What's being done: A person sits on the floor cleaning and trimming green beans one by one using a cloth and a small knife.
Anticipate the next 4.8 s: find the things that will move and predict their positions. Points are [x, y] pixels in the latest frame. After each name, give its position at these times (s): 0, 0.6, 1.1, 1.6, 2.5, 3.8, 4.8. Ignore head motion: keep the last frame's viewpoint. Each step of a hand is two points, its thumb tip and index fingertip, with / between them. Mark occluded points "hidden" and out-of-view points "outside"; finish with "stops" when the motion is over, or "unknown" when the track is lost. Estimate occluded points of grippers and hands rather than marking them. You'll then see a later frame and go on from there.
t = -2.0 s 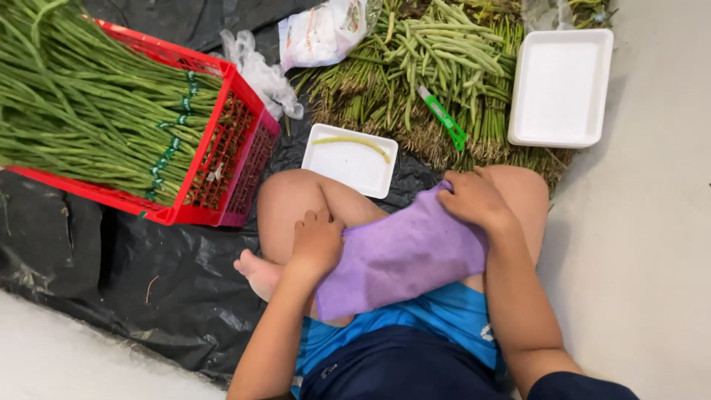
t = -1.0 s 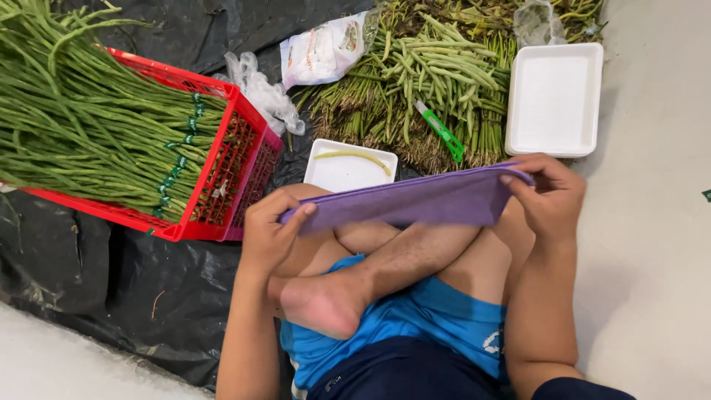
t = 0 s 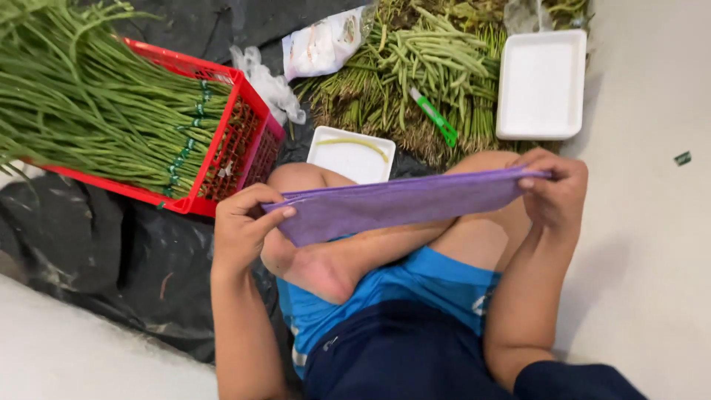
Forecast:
purple cloth: [400, 202] [395, 213] [401, 232] [406, 217] [436, 215] [426, 208] [417, 219]
left hand: [291, 215]/[285, 208] [271, 232]/[263, 217] [269, 234]/[265, 223] [282, 223]/[280, 208] [366, 217]/[350, 189] [411, 202]/[411, 146] [455, 237]/[458, 199]
right hand: [522, 183]/[529, 173] [527, 186]/[544, 175] [529, 187]/[545, 159] [532, 180]/[539, 158] [399, 193]/[404, 171] [444, 187]/[441, 159] [457, 106]/[456, 94]

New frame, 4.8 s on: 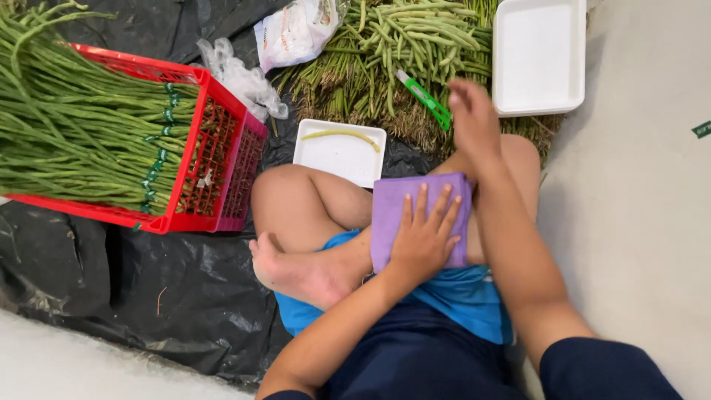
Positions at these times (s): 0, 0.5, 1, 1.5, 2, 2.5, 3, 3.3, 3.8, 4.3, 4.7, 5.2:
purple cloth: [418, 218] [414, 230] [414, 230] [414, 230] [414, 230] [414, 230] [414, 230] [414, 230] [414, 230] [414, 230] [418, 234] [435, 188]
green bean: hidden hidden hidden hidden [375, 99] [384, 89] [376, 84] [369, 81] [384, 94] [365, 84] [362, 83] [358, 78]
left hand: [459, 236]/[459, 197] [429, 172]/[430, 146] [390, 139]/[383, 122] [383, 145]/[373, 124] [361, 114]/[352, 93] [364, 104]/[368, 105] [356, 103]/[363, 103] [352, 102]/[361, 101] [366, 108]/[376, 107] [351, 105]/[363, 106] stops
right hand: [453, 98]/[450, 85] [462, 60]/[462, 43] [470, 56]/[469, 39] [485, 50]/[503, 21] [376, 97]/[375, 81] [392, 85]/[397, 73] [407, 72]/[412, 61] [405, 79]/[410, 65] [403, 86]/[400, 77] [432, 172]/[453, 179] [435, 213]/[444, 201] [478, 177]/[478, 168]

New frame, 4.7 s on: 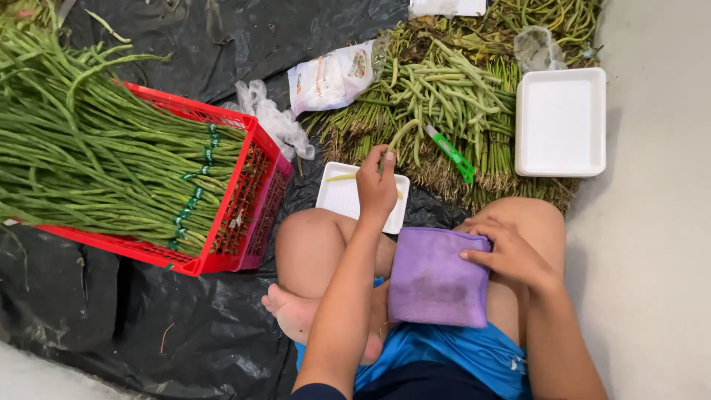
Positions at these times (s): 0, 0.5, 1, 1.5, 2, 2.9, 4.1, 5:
purple cloth: [440, 277] [457, 232] [446, 141] [429, 149] [516, 131] [456, 285] stops
green utility knife: [450, 152] [450, 152] [450, 152] [450, 152] [450, 152] [441, 144] [444, 151] [442, 136]
green bean: [399, 133] [396, 129] [421, 141] [431, 158] [441, 175] [392, 132] [377, 133] [378, 137]
left hand: [385, 153]/[396, 151] [384, 149]/[393, 153] [415, 159]/[421, 176] [434, 173]/[440, 184] [428, 193]/[427, 206] [386, 156]/[398, 147] [371, 142]/[384, 130] [373, 141]/[382, 133]
right hand: [462, 260]/[469, 248] [504, 226]/[502, 217] [458, 155]/[465, 139] [447, 147]/[463, 145] [556, 121]/[568, 117] [442, 162]/[455, 149] [444, 151]/[435, 144] [437, 130]/[430, 123]

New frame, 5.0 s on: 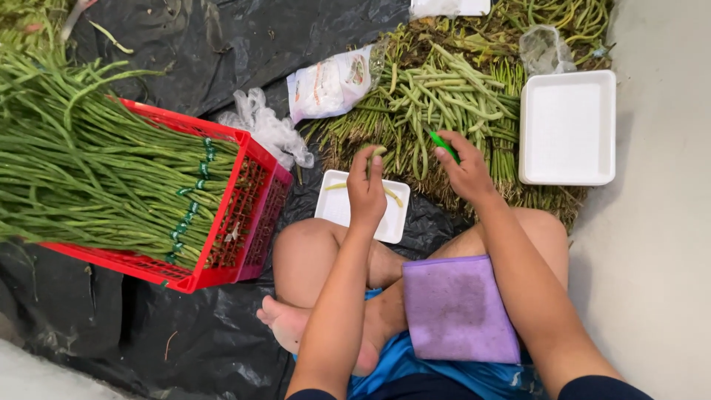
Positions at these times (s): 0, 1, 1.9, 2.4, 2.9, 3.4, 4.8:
green utility knife: [447, 149] [428, 165] [424, 165] stops
green bean: [378, 152] [386, 158] [389, 158] [389, 158] [392, 158] stops
left hand: [372, 156]/[382, 147] [381, 159]/[394, 151] [384, 160]/[397, 155] [385, 160]/[398, 155] [386, 160]/[399, 154] [387, 162]/[401, 156] [389, 162]/[406, 156]
right hand: [440, 143]/[433, 135] [426, 168]/[416, 152] stops

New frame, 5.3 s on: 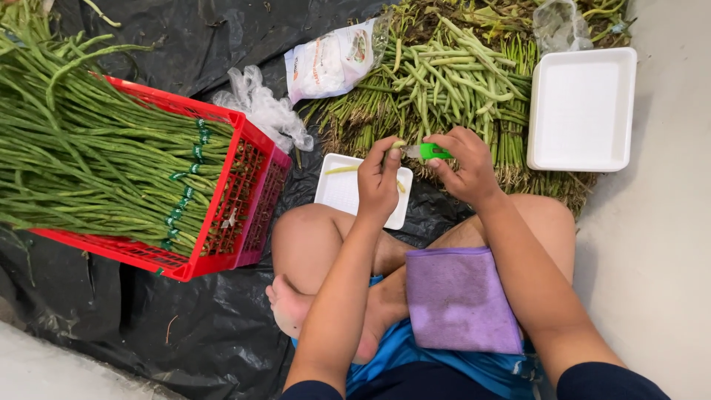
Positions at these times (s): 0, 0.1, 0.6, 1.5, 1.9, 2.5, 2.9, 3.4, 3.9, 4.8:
green utility knife: [432, 151] [432, 152] [432, 153] [427, 153] [428, 155] [442, 162] [443, 160] [423, 161] [427, 159] [431, 159]
green bean: [398, 144] [398, 145] [400, 145] [397, 146] [396, 149] [401, 157] [411, 154] [389, 159] [386, 171] [383, 175]
left hand: [392, 148]/[405, 143] [390, 148]/[406, 142] [392, 149]/[407, 143] [385, 152]/[402, 145] [388, 157]/[401, 148] [397, 161]/[409, 150] [410, 156]/[420, 151] [386, 156]/[405, 151] [391, 154]/[404, 157] [382, 155]/[397, 160]
right hand: [431, 158]/[423, 137] [431, 158]/[423, 138] [430, 160]/[422, 139] [425, 160]/[417, 139] [426, 164]/[418, 141] [438, 173]/[427, 140] [442, 172]/[430, 142] [422, 169]/[414, 141] [428, 167]/[419, 143] [433, 163]/[419, 143]

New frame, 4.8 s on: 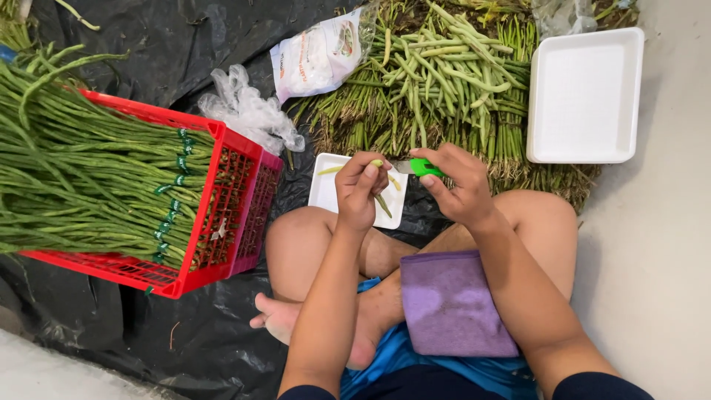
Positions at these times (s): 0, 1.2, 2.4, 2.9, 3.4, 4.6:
green utility knife: [423, 168] [444, 145] [429, 174] [427, 179] stops
green bean: [374, 183] [376, 124] [367, 169] stops
left hand: [372, 163]/[389, 166] [346, 145]/[300, 133] [385, 170]/[409, 171] [388, 171]/[407, 176] [389, 171]/[408, 174] [401, 176]/[411, 175]
right hand: [425, 173]/[410, 150] [427, 143]/[428, 147] [430, 184]/[409, 154] [426, 191]/[410, 163] [429, 190]/[412, 165] [431, 190]/[408, 171]

